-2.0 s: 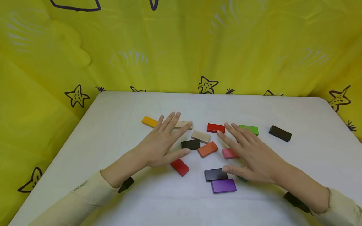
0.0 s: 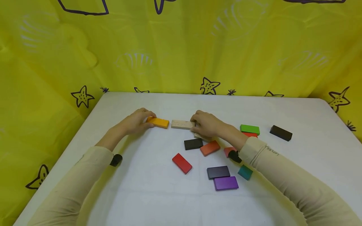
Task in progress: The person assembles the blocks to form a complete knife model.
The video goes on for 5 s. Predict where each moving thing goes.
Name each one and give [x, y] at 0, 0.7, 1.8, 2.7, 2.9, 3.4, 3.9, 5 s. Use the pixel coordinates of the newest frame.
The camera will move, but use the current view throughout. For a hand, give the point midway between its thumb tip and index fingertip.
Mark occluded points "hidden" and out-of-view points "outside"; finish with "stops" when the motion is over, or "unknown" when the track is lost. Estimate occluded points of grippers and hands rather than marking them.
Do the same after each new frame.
yellow block: [158, 122] [167, 119] stops
long natural wood block: [183, 125] [187, 127] [188, 122] [186, 118] stops
left hand: [157, 122] [164, 119] stops
right hand: [194, 127] [198, 128] [199, 124] [196, 118] [196, 119] [196, 118] [200, 117] [222, 128]

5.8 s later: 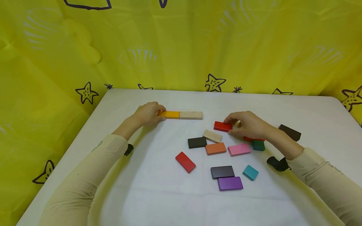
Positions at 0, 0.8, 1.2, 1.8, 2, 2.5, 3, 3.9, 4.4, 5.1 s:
dark red block: [223, 127] [217, 119] [213, 116] stops
right hand: [229, 128] [224, 121] [220, 117] [217, 117] [217, 116] [216, 117] [218, 117] [241, 122] [251, 124] [261, 129]

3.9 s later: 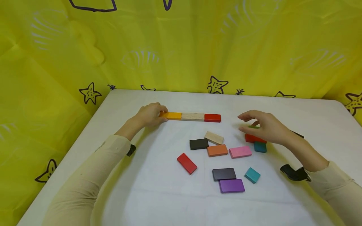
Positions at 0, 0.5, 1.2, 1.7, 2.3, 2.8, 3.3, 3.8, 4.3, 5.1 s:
green block: [255, 127] [255, 127] [258, 130] [257, 130] [257, 128] [249, 124] [239, 120] [232, 119] stops
right hand: [243, 124] [254, 126] [264, 131] [264, 132] [263, 131] [255, 125] [244, 122] [236, 120] [234, 120] [233, 119]

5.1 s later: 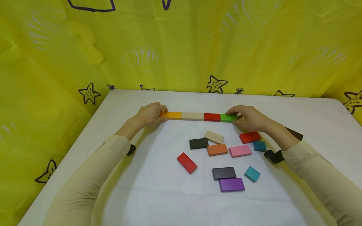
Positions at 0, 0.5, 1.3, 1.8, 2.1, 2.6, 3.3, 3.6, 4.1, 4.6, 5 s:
bright red block: [250, 137] [250, 137] [250, 137] [250, 137] [250, 137] [249, 137] [250, 133] [249, 129] [248, 122] [247, 120] [246, 119]
right hand: [232, 119] [239, 117] [252, 130] [253, 134] [254, 134] [255, 137] [255, 135] [255, 131] [254, 123] [252, 120] [251, 119]

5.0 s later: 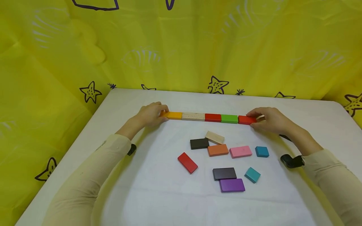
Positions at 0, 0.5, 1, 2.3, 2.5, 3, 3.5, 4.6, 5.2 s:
orange block: [218, 150] [218, 150] [218, 150] [218, 150] [218, 150] [218, 151] [218, 152] [212, 129] [209, 126]
right hand: [252, 120] [251, 121] [249, 119] [228, 146] [227, 148] [224, 153] [224, 154] [219, 132] [215, 128]

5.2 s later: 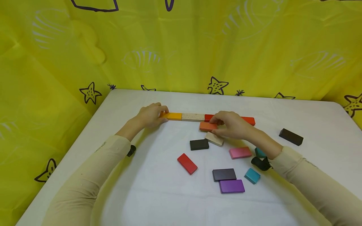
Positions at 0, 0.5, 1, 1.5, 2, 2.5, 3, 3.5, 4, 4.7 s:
right hand: [215, 128] [213, 129] [212, 128] [212, 128] [212, 128] [215, 128] [219, 136] [220, 142] [221, 143] [228, 137]

